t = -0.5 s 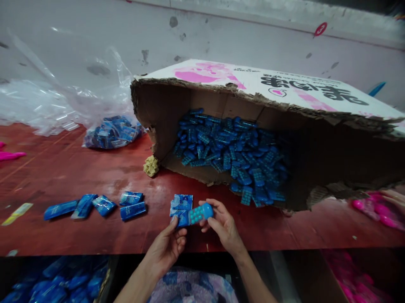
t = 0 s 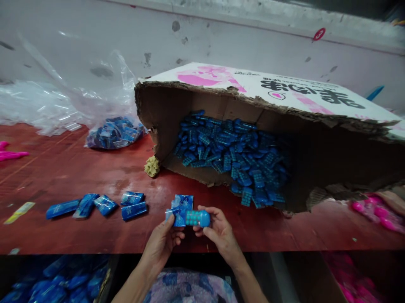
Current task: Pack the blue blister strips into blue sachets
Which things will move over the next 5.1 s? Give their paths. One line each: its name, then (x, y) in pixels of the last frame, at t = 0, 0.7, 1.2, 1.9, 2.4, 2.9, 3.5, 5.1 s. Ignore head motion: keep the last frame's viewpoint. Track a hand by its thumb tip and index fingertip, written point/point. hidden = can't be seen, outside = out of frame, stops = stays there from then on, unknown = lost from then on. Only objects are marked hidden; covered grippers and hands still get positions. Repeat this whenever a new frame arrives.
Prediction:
blue blister strip: (197, 219) (203, 215) (197, 222) (194, 225) (183, 234) hidden hidden hidden
blue sachet: (177, 218) (176, 218) (178, 219) (176, 218) (176, 221) (182, 228) (97, 211) (97, 211)
blue sachet: (184, 202) (184, 202) (184, 202) (184, 202) (184, 202) (184, 202) (184, 202) (178, 208)
left hand: (177, 216)/(179, 223) (175, 218)/(178, 221) (177, 217)/(180, 223) (177, 216)/(179, 218) (180, 219)/(181, 220) (183, 231)/(189, 225) (106, 209)/(124, 201) (176, 210)/(170, 206)
right hand: (203, 230)/(205, 213) (208, 228)/(214, 212) (202, 237)/(207, 221) (201, 238)/(206, 222) (186, 242)/(185, 228) (191, 239)/(188, 213) (187, 211)/(184, 206) (190, 198)/(185, 201)

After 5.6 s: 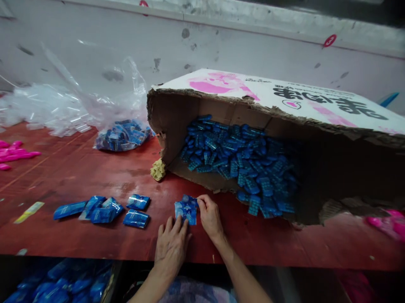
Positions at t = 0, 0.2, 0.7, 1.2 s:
left hand: (187, 233)/(189, 223) (187, 222)/(181, 211) (191, 216)/(189, 221) (192, 219)/(188, 227)
right hand: (200, 200)/(196, 203) (202, 208)/(197, 209) (195, 217)/(192, 221) (234, 199)/(232, 194)

